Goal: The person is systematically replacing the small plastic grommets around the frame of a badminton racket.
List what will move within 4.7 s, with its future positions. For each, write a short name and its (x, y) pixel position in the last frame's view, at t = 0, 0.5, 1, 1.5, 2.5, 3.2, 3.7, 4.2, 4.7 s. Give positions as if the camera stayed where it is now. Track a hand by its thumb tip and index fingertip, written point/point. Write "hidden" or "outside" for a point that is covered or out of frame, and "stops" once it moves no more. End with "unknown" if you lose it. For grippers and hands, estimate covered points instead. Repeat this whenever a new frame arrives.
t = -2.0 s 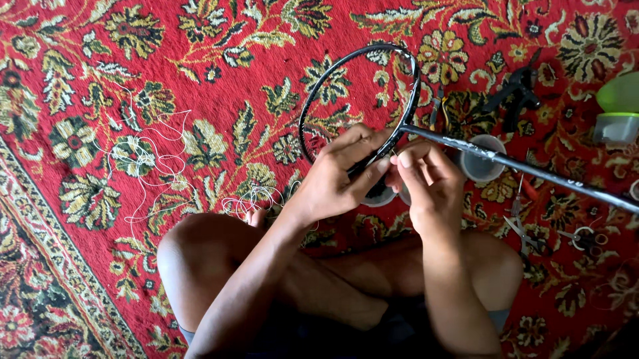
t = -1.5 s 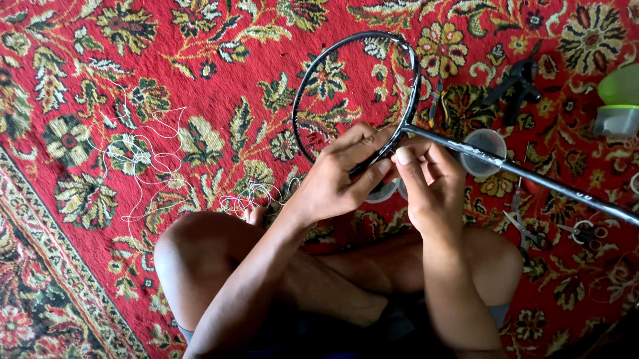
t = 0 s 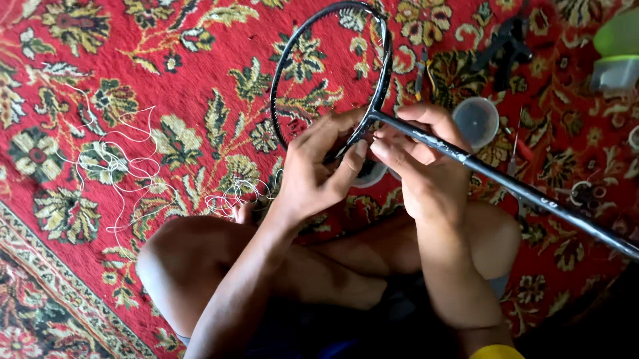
black badminton racket: (373, 114) (379, 116) (385, 117) (390, 122) (371, 141) (341, 86) (352, 76) (354, 80) (381, 86)
left hand: (364, 142)/(371, 111) (372, 147)/(379, 114) (373, 149)/(378, 115) (374, 152)/(378, 123) (362, 150)/(353, 149) (343, 115)/(340, 107) (355, 110)/(353, 98) (358, 116)/(342, 74) (388, 127)/(377, 79)
right hand: (374, 146)/(399, 114) (372, 148)/(401, 116) (391, 140)/(423, 108) (382, 137)/(425, 108) (378, 147)/(379, 135) (347, 167)/(351, 160) (359, 158)/(364, 159) (390, 134)/(389, 125) (396, 109)/(397, 112)

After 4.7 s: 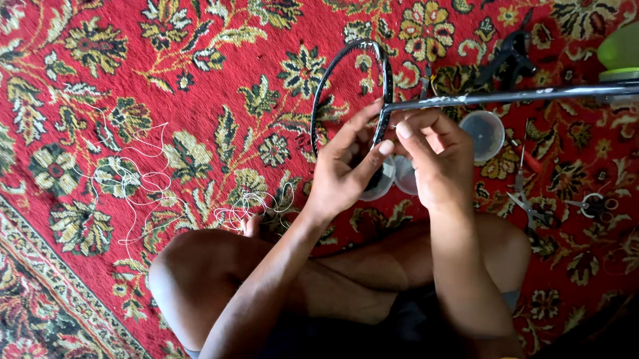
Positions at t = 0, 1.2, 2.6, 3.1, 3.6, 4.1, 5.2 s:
black badminton racket: (387, 107) (398, 118) (376, 109) (373, 107) (376, 105) (399, 113) (402, 118)
left hand: (394, 146)/(383, 101) (400, 154)/(394, 111) (347, 144)/(348, 126) (347, 141)/(346, 125) (350, 140)/(351, 112) (369, 152)/(377, 127) (372, 161)/(379, 135)
right hand: (402, 127)/(403, 131) (396, 129)/(399, 122) (354, 181)/(358, 183) (361, 171)/(364, 176) (381, 168)/(368, 164) (404, 139)/(400, 132) (398, 144)/(395, 131)

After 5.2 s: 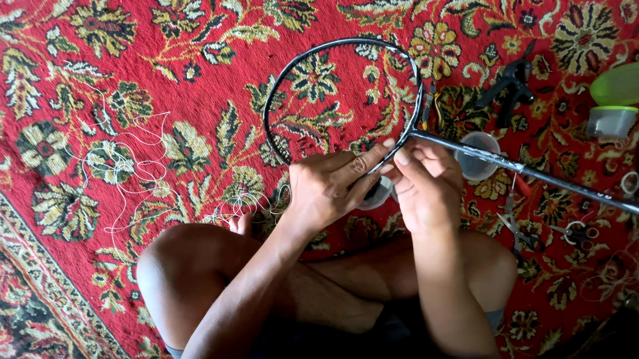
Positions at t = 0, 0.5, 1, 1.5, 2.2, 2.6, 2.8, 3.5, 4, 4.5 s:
black badminton racket: (410, 132) (411, 130) (402, 133) (374, 106) (474, 117) (496, 138) (491, 141) (508, 140) (473, 149) (457, 166)
left hand: (378, 171)/(388, 146) (386, 178)/(394, 141) (388, 170)/(392, 138) (348, 148)/(357, 115) (270, 107)/(258, 79) (229, 107)/(239, 68) (211, 116)/(244, 86) (256, 119)/(242, 70) (258, 99)/(270, 73) (292, 120)/(308, 96)
right hand: (401, 157)/(400, 144) (403, 162)/(414, 139) (395, 159)/(402, 148) (372, 184)/(367, 173) (553, 127)/(524, 123) (580, 145)/(551, 134) (574, 146)/(547, 132) (596, 152)/(568, 136) (601, 187)/(565, 172) (577, 217)/(561, 193)

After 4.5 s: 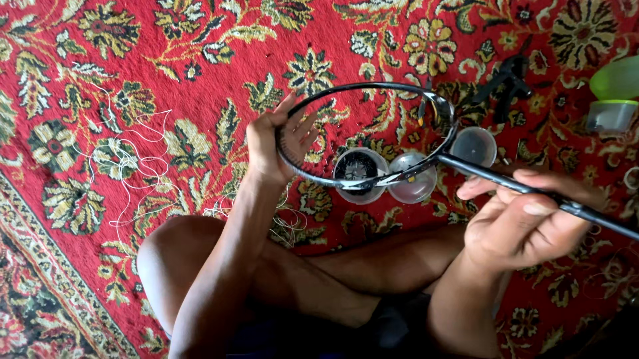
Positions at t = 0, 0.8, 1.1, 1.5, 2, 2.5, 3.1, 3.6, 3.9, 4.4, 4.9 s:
black badminton racket: (439, 157) (455, 147) (443, 165) (424, 201) (423, 172) (331, 102) (277, 117) (306, 89) (307, 72) (296, 74) (293, 77)
clear round lid with yellow dot: (411, 177) (411, 177) (411, 177) (411, 177) (411, 177) (411, 177) (405, 202) (343, 183) (354, 174) (438, 188) (438, 188)
small clear tub of black grommets: (472, 151) (472, 151) (472, 151) (472, 151) (472, 151) (472, 151) (472, 151) (472, 151) (472, 151) (477, 148) (423, 133)
small clear round lid: (473, 149) (473, 149) (473, 149) (473, 149) (473, 149) (473, 149) (473, 149) (473, 149) (473, 149) (479, 146) (417, 129)
left hand: (284, 115)/(300, 92) (280, 120)/(292, 100) (275, 118)/(289, 102) (252, 125)/(272, 107) (223, 129)/(217, 97) (275, 161)/(286, 183) (264, 168)/(265, 160) (292, 134)/(296, 124) (299, 125)/(298, 130) (294, 127)/(314, 124) (291, 127)/(316, 129)
right hand: (544, 199)/(533, 178) (569, 174)/(546, 161) (555, 220)/(542, 204) (560, 329)/(551, 273) (571, 237)/(554, 205) (414, 158)/(425, 149) (381, 211)/(428, 173) (339, 206)/(355, 143) (340, 206)/(351, 154) (447, 162)/(465, 147) (396, 137)/(429, 105)

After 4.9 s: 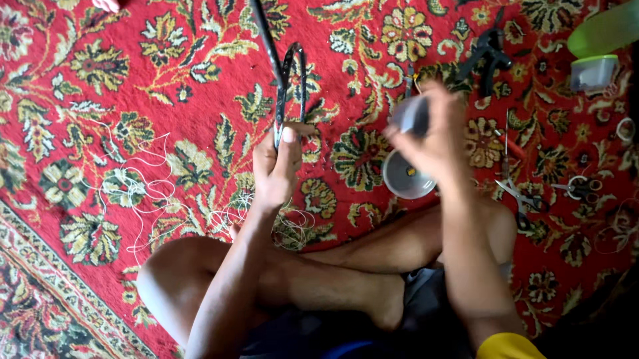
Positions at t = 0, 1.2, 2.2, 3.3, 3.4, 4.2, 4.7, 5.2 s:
black badminton racket: (283, 84) (322, 98) (316, 90) (354, 125) (349, 122) (364, 130) (374, 139) (381, 146)
small clear tub of black grommets: (412, 118) (372, 152) (374, 138) stops
small clear round lid: (406, 115) hidden (390, 174) stops
left hand: (288, 130)/(311, 129) (325, 152)/(324, 162) (318, 145)/(328, 142) (345, 169)/(345, 136) (342, 167)/(341, 133) (347, 169)/(350, 140) (352, 170)/(358, 142) (354, 181)/(363, 153)
right hand: (387, 125)/(414, 90) (364, 113)/(389, 124) (388, 141)/(392, 133) (380, 150)/(377, 142) (378, 150)/(377, 133) (375, 153)/(379, 128) (383, 165)/(378, 148) (385, 167)/(380, 152)

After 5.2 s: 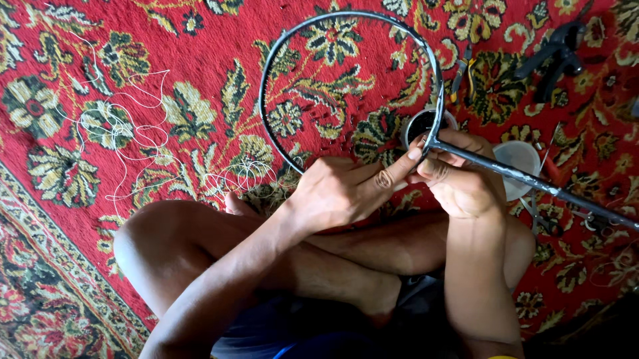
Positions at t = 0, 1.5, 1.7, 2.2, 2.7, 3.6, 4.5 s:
black badminton racket: (432, 143) (401, 95) (406, 103) (409, 108) (414, 112) (420, 128) (429, 138)
left hand: (397, 182)/(422, 153) (386, 148)/(394, 106) (390, 153)/(399, 111) (381, 164)/(393, 125) (383, 165)/(395, 129) (390, 175)/(409, 142) (384, 184)/(407, 155)
right hand: (422, 164)/(421, 145) (441, 128)/(434, 114) (419, 147)/(420, 131) (409, 155)/(418, 130) (405, 157)/(422, 128) (411, 168)/(410, 152) (416, 178)/(415, 156)

